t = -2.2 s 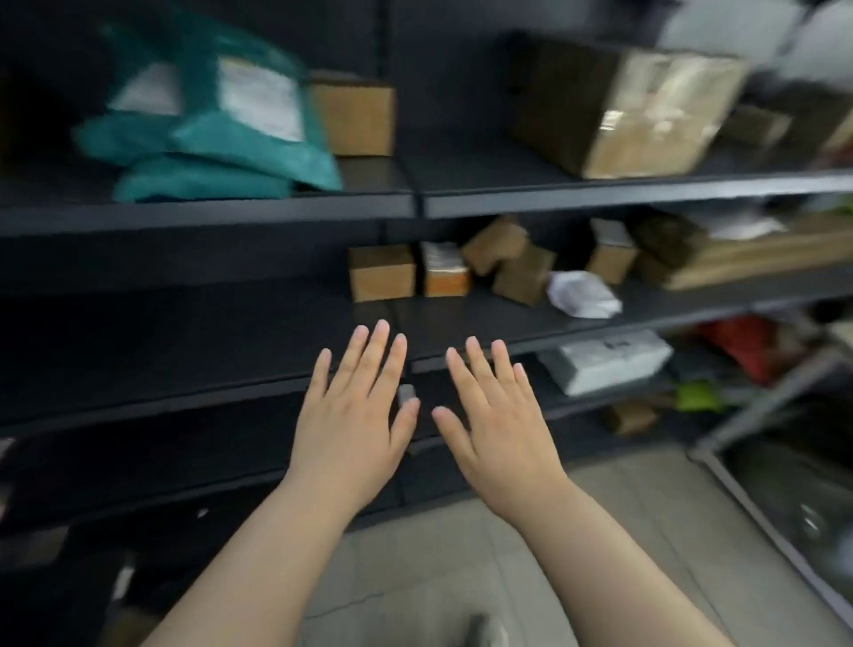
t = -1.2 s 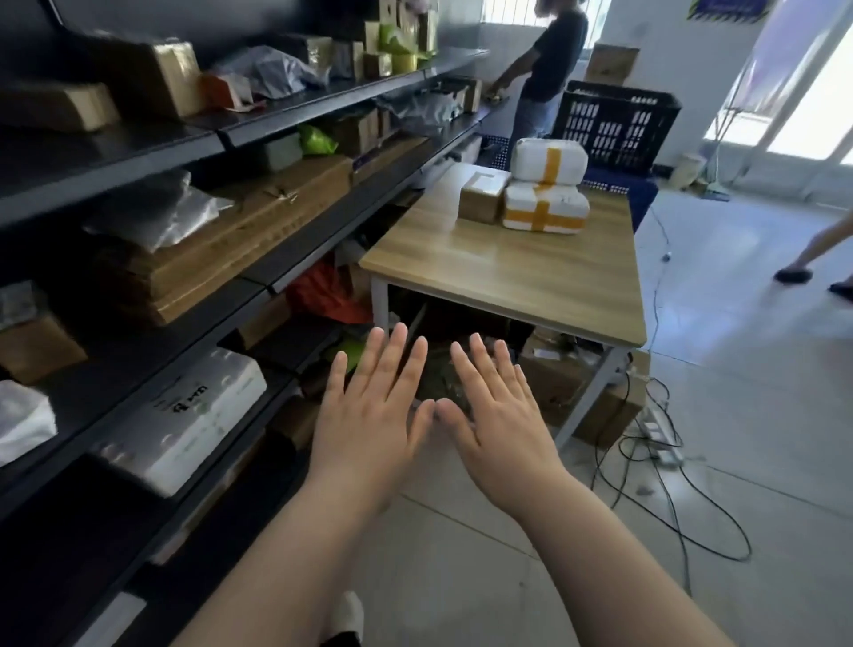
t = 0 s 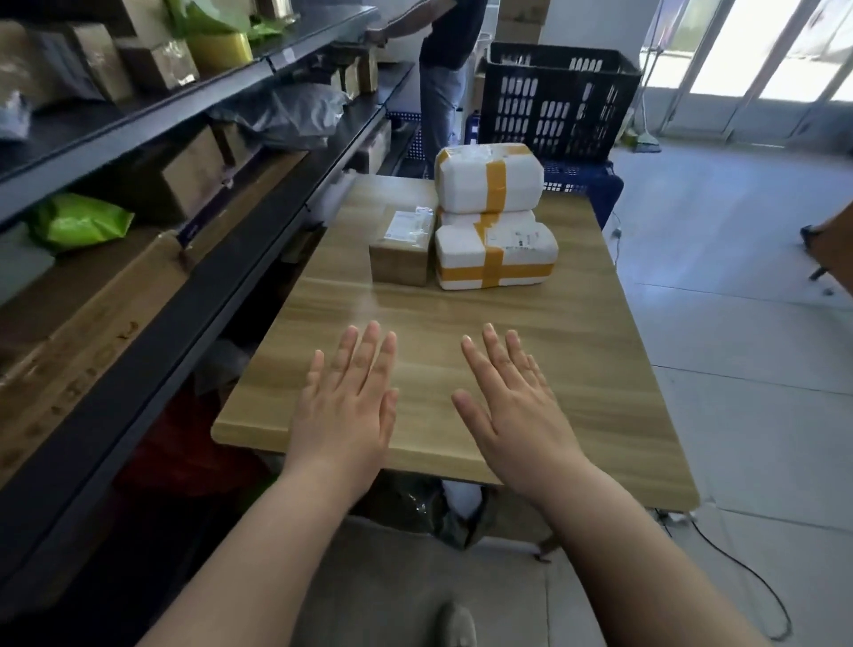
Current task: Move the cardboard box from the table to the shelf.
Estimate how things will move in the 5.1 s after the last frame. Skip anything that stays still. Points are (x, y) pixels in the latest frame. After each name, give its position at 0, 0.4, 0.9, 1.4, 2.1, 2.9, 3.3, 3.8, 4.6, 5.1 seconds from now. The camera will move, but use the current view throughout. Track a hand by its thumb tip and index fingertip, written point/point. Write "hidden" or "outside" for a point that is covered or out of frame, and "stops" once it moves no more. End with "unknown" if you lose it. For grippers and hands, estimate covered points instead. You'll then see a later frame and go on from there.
brown cardboard box marked 1-6: (403, 245) (403, 245) (403, 245) (401, 247) (401, 320) (373, 255) (235, 274) hidden hidden hidden
left hand: (391, 386)/(382, 321) (372, 331)/(357, 293) (297, 275)/(287, 248) (306, 259)/(301, 237) (362, 325)/(345, 316) (367, 297)/(347, 279) (232, 391)/(174, 358) unknown
right hand: (453, 387)/(467, 326) (437, 309)/(440, 274) (384, 244)/(395, 229) (374, 260)/(386, 245) (408, 322)/(422, 298) (408, 281)/(418, 238) (323, 341)/(325, 264) unknown

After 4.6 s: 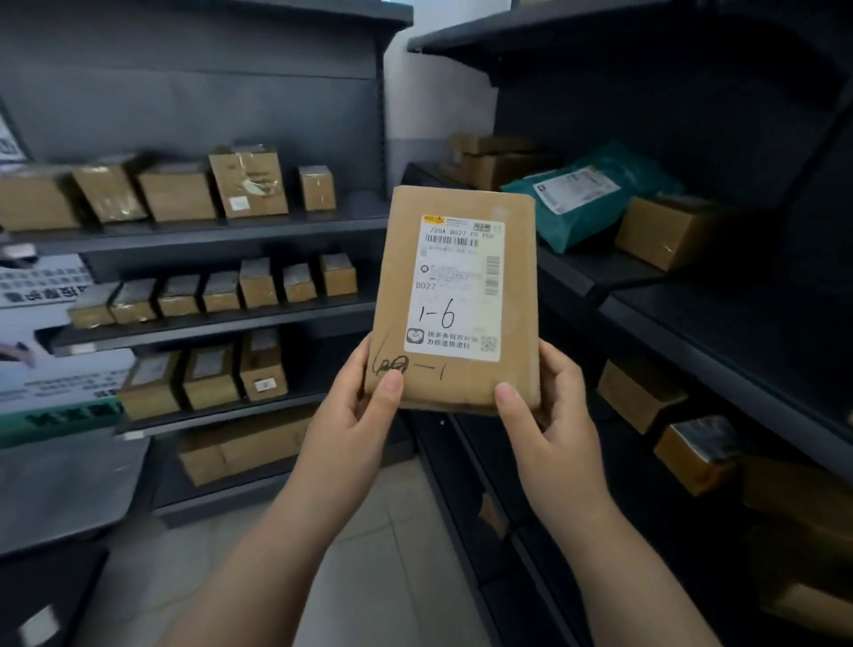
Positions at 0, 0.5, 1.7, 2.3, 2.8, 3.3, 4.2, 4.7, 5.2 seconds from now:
brown cardboard box marked 1-6: (456, 299) (374, 247) (358, 155) (367, 158) (365, 149) (358, 148) (326, 156) hidden hidden
left hand: (397, 371)/(390, 321) (344, 305)/(333, 280) (346, 191)/(337, 170) (358, 184)/(342, 169) (369, 185)/(361, 171) (366, 177)/(357, 154) (373, 244)/(383, 221) (513, 426)/(556, 392) unknown
right hand: (496, 387)/(527, 334) (413, 303)/(424, 265) (388, 175)/(399, 164) (386, 176)/(396, 163) (374, 184)/(379, 164) (368, 178)/(371, 158) (374, 238)/(400, 221) (538, 441)/(604, 444) unknown

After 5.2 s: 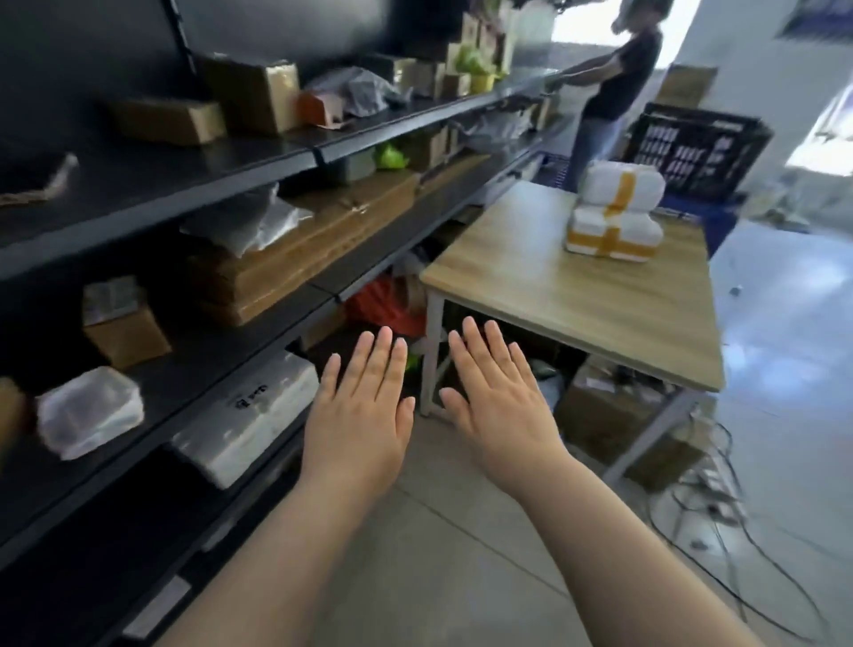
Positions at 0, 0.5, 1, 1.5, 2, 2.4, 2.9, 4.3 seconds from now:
narrow white foam box with orange tape marked 1-7: (613, 236) (613, 236) (613, 236) (613, 236) (613, 236) (611, 231) (564, 240) (494, 148)
left hand: (406, 395)/(390, 345) (481, 268)/(473, 227) (512, 218)/(511, 186) (559, 200)/(560, 180) (566, 198)/(566, 186) (537, 204)/(537, 193) (547, 208)/(548, 194) (512, 180)/(490, 167)
right hand: (447, 387)/(459, 319) (528, 283)/(543, 252) (550, 229)/(569, 213) (591, 214)/(604, 200) (592, 216)/(601, 211) (568, 227)/(584, 214) (553, 249)/(548, 237) (528, 187)/(527, 163)

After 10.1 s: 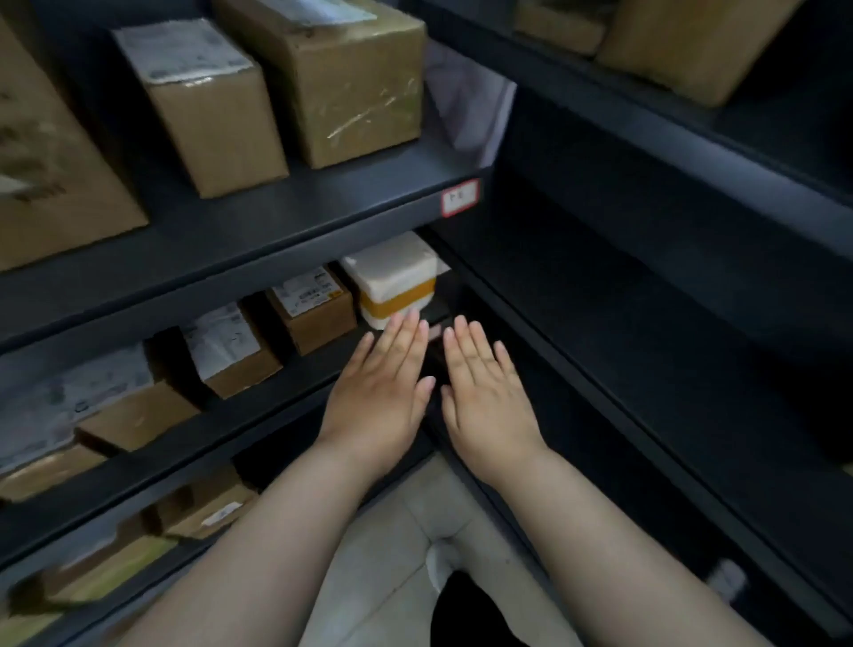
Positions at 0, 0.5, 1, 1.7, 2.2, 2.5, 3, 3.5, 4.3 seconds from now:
left hand: (429, 376)/(422, 317) outside/(768, 590) unknown
right hand: (448, 383)/(455, 329) outside unknown

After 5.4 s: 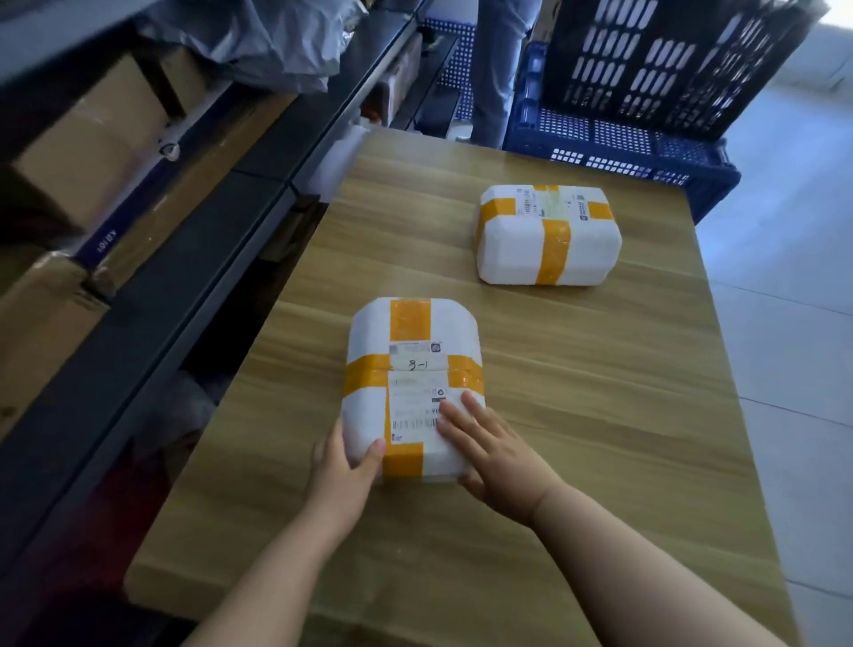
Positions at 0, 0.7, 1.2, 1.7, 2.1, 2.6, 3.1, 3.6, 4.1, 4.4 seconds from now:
wide white foam box with crossed orange tape marked 1-8: (413, 387) (452, 407) (448, 427) (358, 446) (377, 453) outside hidden hidden hidden hidden
left hand: (380, 440)/(342, 411) (380, 366)/(382, 328) (376, 405)/(385, 365) (313, 365)/(295, 333) (337, 498)/(307, 471) outside unknown
right hand: (458, 489)/(440, 418) (435, 409)/(448, 384) (400, 428)/(441, 388) (361, 466)/(376, 435) (416, 460)/(430, 442) outside/(360, 517) unknown

